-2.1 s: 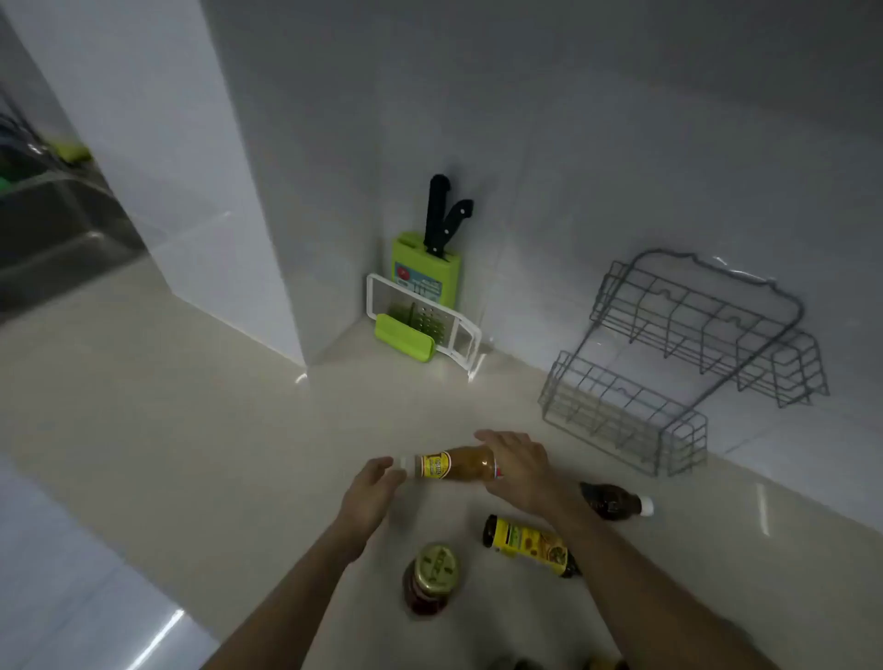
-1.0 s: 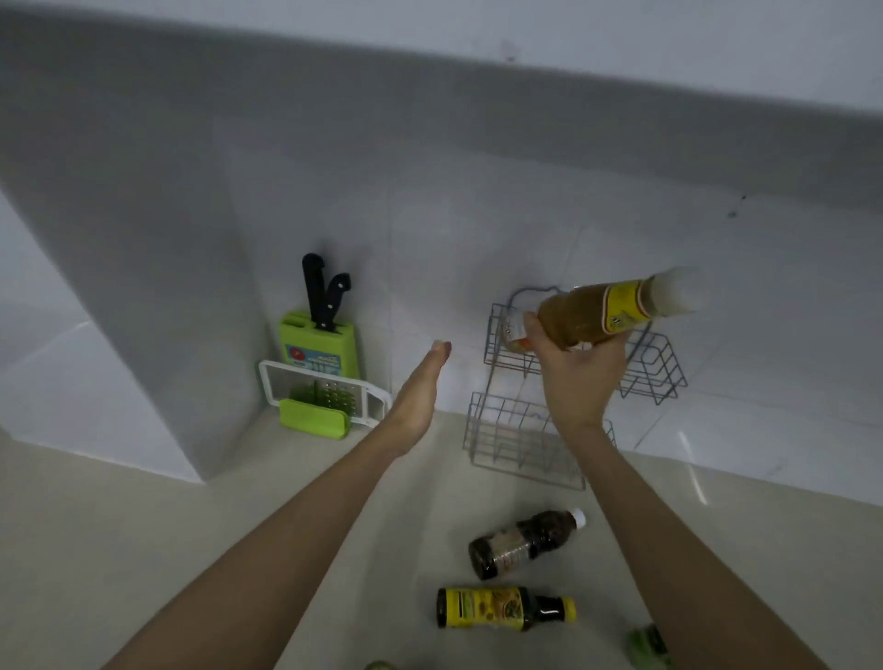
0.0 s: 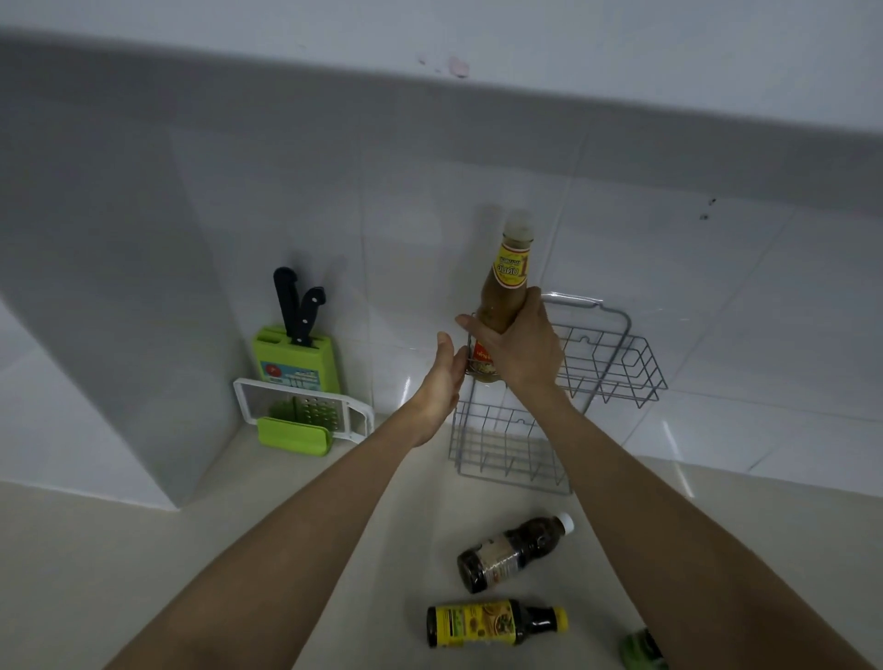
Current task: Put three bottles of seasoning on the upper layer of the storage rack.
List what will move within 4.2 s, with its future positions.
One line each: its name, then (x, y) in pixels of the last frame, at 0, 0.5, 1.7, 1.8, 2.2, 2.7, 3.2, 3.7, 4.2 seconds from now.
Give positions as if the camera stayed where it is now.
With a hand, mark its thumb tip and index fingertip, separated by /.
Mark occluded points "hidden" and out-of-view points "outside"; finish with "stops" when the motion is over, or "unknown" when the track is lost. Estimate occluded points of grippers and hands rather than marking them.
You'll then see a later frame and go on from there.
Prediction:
dark sauce bottle with white cap and beige label: (512, 553) (512, 553) (605, 327) (594, 309) (547, 329) stops
dark sauce bottle with yellow cap and yellow label: (494, 623) (494, 623) (494, 623) (494, 623) (494, 623) (494, 623) (491, 623) (482, 602) (493, 563)
left hand: (446, 335)/(465, 348) (435, 442)/(437, 445) (467, 323)/(463, 310) (473, 308)/(470, 300) (485, 314)/(498, 310) (473, 311)/(485, 319) (430, 457)/(438, 459) (415, 469)/(427, 479) (411, 456)/(427, 469)
right hand: (455, 314)/(512, 304) (536, 478)/(555, 483) (585, 315)/(623, 287) (571, 298)/(610, 272) (524, 321)/(549, 296) (519, 332)/(538, 313) (507, 640)/(500, 586) (499, 565)/(508, 529) (484, 542)/(488, 546)

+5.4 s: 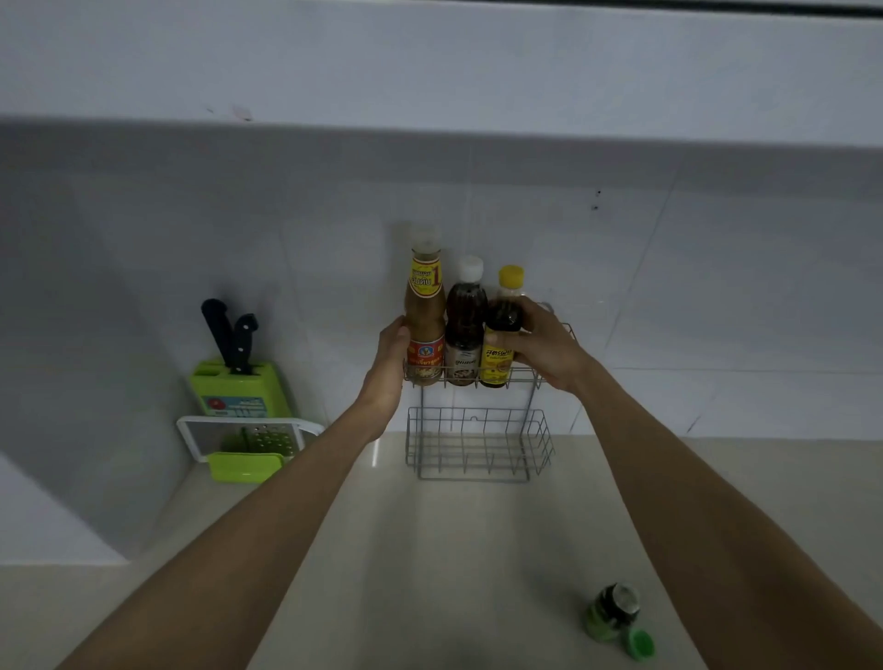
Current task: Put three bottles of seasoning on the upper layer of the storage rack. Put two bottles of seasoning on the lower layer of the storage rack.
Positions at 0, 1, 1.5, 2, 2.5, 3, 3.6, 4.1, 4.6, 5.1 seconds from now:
red ketchup bottle with gold cap: outside outside outside (360, 616) (394, 594) (393, 592) (389, 600) (384, 645) (398, 589) (424, 518)
left hand: (407, 324)/(408, 314) outside/(312, 613) outside (389, 644)/(398, 620) (431, 611)/(430, 595) (434, 599)/(424, 581) (428, 601)/(414, 598) (419, 652)/(423, 642) (444, 613)/(412, 555) (444, 596)/(415, 537)
right hand: (483, 339)/(490, 304) (355, 632)/(357, 608) outside (349, 562)/(305, 535) (376, 526)/(416, 496) (386, 492)/(417, 470) (390, 489)/(412, 478) (382, 522)/(397, 513) (380, 488)/(405, 509) (406, 520)/(422, 487)

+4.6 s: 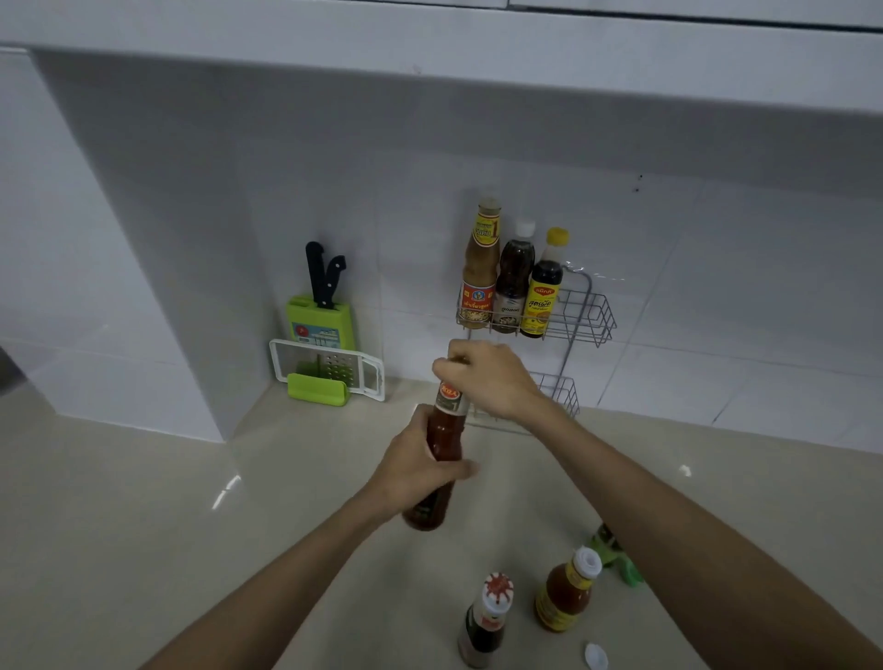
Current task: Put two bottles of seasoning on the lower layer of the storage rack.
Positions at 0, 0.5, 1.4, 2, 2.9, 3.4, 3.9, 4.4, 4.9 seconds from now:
red ketchup bottle with gold cap: (440, 449) (462, 418) (480, 366) (466, 371) stops
dark sauce bottle with red-and-white cap: (486, 624) (486, 624) (486, 624) (486, 624) (486, 624) (481, 612) (487, 540) (461, 483) (455, 492)
left hand: (473, 466)/(453, 429) (472, 473)/(453, 436) (454, 412)/(447, 384) (449, 415)/(457, 382) (433, 583)/(475, 533) (513, 640)/(510, 608) (521, 560)/(520, 547) (488, 497)/(476, 489) (489, 499)/(479, 496)
right hand: (438, 363)/(455, 381) (451, 405)/(465, 387) (471, 368)/(484, 359) (455, 364)/(474, 356) (503, 472)/(487, 467) (483, 581)/(492, 556) (483, 466)/(513, 451) (481, 408)/(519, 446) (482, 405)/(493, 403)

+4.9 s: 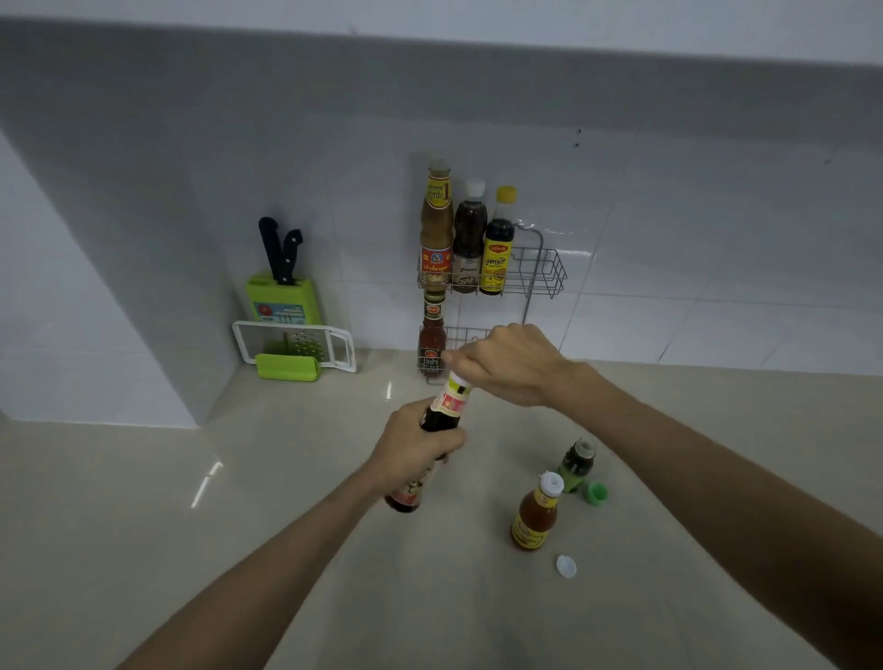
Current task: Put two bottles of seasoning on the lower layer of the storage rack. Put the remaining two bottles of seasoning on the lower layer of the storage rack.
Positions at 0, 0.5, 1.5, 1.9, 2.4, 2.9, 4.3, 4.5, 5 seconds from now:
dark sauce bottle with red-and-white cap: (430, 441) (437, 425) (453, 391) (474, 326) (464, 332) (458, 338) stops
white bottle cap: (566, 565) (566, 565) (566, 565) (566, 565) (566, 565) (566, 565) (566, 565) (566, 565) (558, 505)
left hand: (460, 439)/(451, 437) (450, 426)/(432, 426) (470, 443)/(448, 420) (428, 386)/(420, 346) (430, 367)/(422, 329) (432, 366)/(428, 330) (527, 531)/(538, 482) (546, 535)/(550, 495) (549, 540)/(543, 495)
right hand: (446, 353)/(458, 353) (437, 356)/(453, 385) (444, 360)/(458, 350) (464, 329)/(479, 309) (460, 336)/(470, 323) (452, 334)/(465, 328) (595, 448)/(573, 436) (592, 520)/(574, 508) (573, 568)/(567, 556)

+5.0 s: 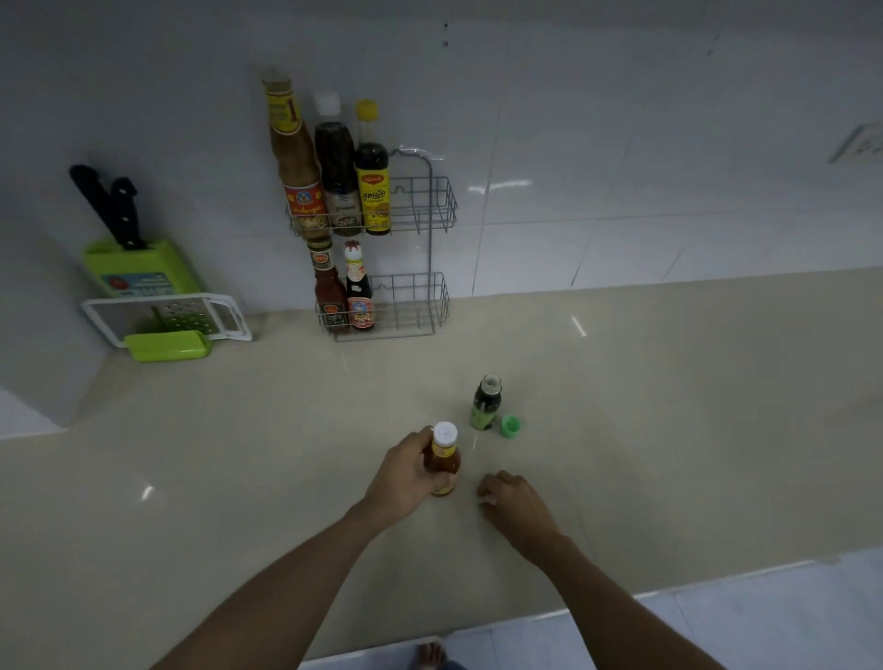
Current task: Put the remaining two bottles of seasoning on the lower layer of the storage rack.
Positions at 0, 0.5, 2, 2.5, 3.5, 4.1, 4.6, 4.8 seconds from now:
orange chili sauce bottle with yellow label: (441, 461) (415, 439) (378, 434) (362, 439) (398, 382) (407, 273) (386, 277) (384, 286)
white bottle cap: (457, 445) (432, 374) (391, 345) hidden hidden (423, 240) (390, 249) (384, 253)
left hand: (454, 480)/(448, 438) (436, 446)/(427, 414) (398, 423)/(413, 413) (389, 437)/(394, 431) (420, 435)/(411, 403) (371, 347)/(349, 307) (355, 315)/(332, 280) (356, 313)/(332, 278)
right hand: (488, 499)/(483, 488) (436, 371)/(428, 360) (397, 339)/(385, 334) (365, 357)/(406, 359) (385, 293)/(417, 315) (396, 270)/(410, 262) (377, 277)/(389, 265) (372, 284)/(386, 276)

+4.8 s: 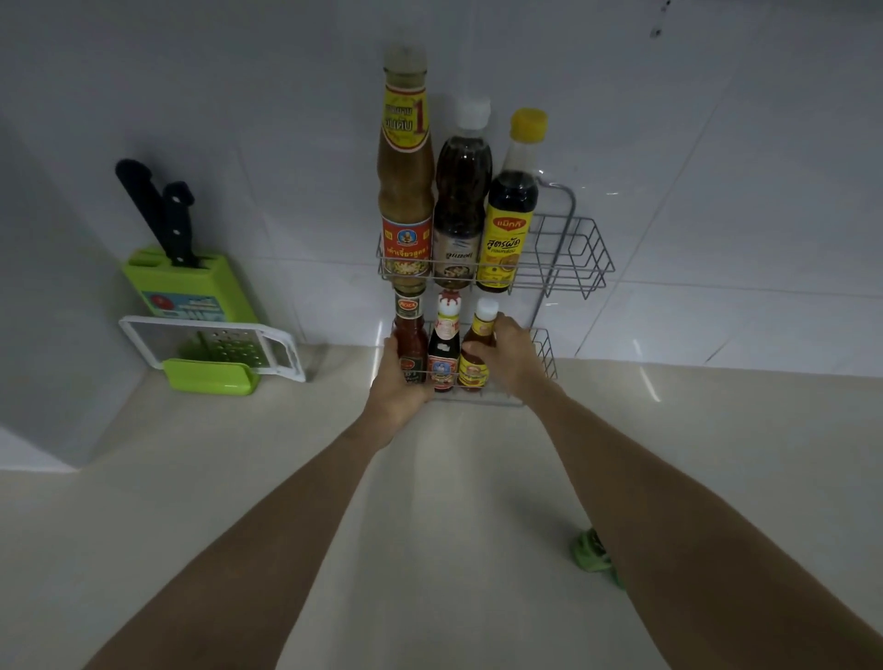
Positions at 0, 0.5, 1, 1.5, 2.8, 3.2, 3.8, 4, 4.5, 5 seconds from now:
small dark bottle with green label: (590, 548) (590, 548) (590, 548) (600, 543) (551, 606) (515, 608) (490, 504) (513, 463) (524, 346) (505, 364)
green bottle cap: (636, 583) (636, 583) (636, 583) (674, 559) (617, 582) (580, 565) (513, 466) (535, 411) (537, 325) (513, 339)
left hand: (445, 391)/(417, 334) (440, 395)/(415, 341) (595, 588)/(587, 510) (632, 583)/(618, 549) (618, 649)/(574, 578) (594, 669)/(553, 568) (535, 573)/(492, 511) (520, 554)/(499, 463) (485, 416)/(466, 354) (483, 417)/(470, 363)
right hand: (464, 344)/(483, 334) (486, 357)/(505, 331) (643, 604)/(636, 552) (668, 582)/(679, 552) (600, 606)/(583, 528) (522, 589)/(562, 562) (475, 511)/(494, 490) (506, 440)/(512, 418) (516, 346)/(528, 333) (496, 362)/(511, 350)

